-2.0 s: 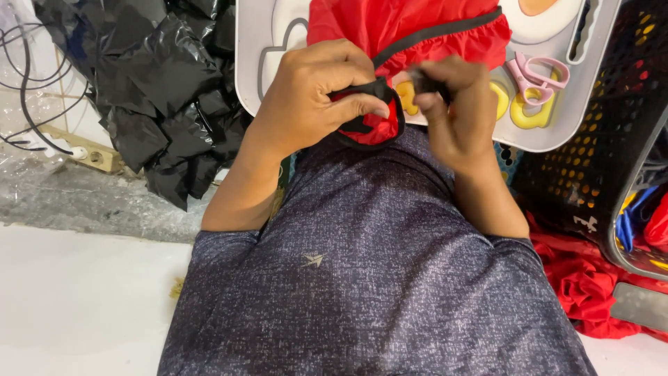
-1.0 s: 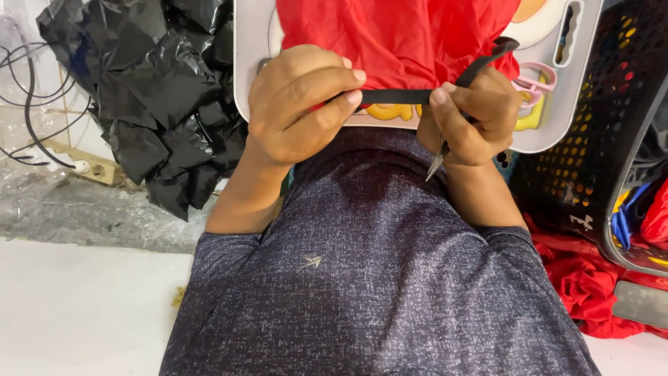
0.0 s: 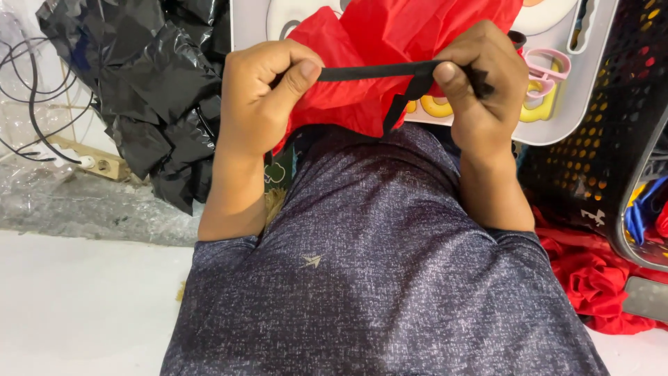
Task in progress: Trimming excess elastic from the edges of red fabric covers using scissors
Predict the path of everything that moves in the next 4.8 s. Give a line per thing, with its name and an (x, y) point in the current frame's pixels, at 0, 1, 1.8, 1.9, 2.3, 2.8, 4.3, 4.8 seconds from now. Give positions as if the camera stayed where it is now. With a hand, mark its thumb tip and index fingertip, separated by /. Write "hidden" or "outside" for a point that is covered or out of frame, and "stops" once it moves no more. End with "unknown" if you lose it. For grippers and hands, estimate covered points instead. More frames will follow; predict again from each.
red fabric cover with black elastic trim: (388, 57) (385, 48) (377, 52) (376, 50) (379, 53) (379, 56) (384, 55) (389, 56)
black thread snips: (478, 82) (398, 128) (413, 120) (430, 108) (479, 68) (495, 61) (426, 128) (453, 126)
left hand: (317, 67)/(322, 75) (361, 79)/(352, 53) (329, 69)/(315, 67) (326, 63)/(312, 58) (290, 63)/(296, 76) (290, 73)/(291, 80) (299, 57)/(289, 74) (265, 61)/(260, 86)
right hand: (435, 66)/(435, 71) (376, 75)/(385, 57) (396, 59)/(399, 58) (407, 53)/(412, 51) (447, 46)/(448, 52) (462, 42)/(463, 46) (417, 52)/(420, 74) (442, 57)/(443, 71)

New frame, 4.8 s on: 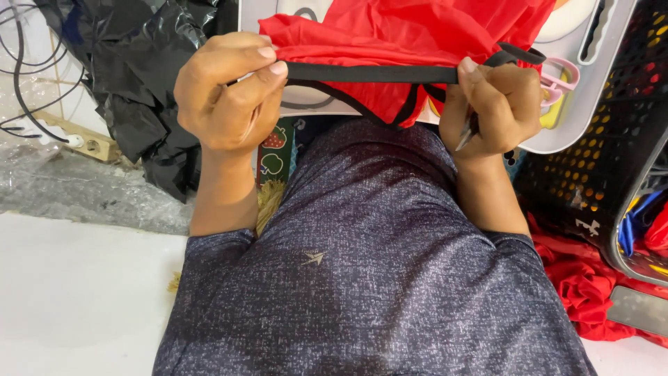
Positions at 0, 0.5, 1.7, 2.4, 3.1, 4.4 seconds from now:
red fabric cover with black elastic trim: (412, 52) (411, 55) (425, 47) (432, 50) (421, 43) (416, 50)
black thread snips: (468, 129) (488, 90) (427, 139) (403, 100) (421, 88) (421, 96)
left hand: (284, 47)/(278, 72) (312, 55)/(310, 57) (356, 88)/(350, 89) (354, 77)/(352, 100) (347, 102)/(341, 73) (316, 57)/(315, 52)
right hand: (462, 59)/(463, 72) (446, 67)/(443, 69) (416, 67)/(424, 88) (388, 107)/(416, 84) (398, 76)/(408, 60) (416, 50)/(421, 53)

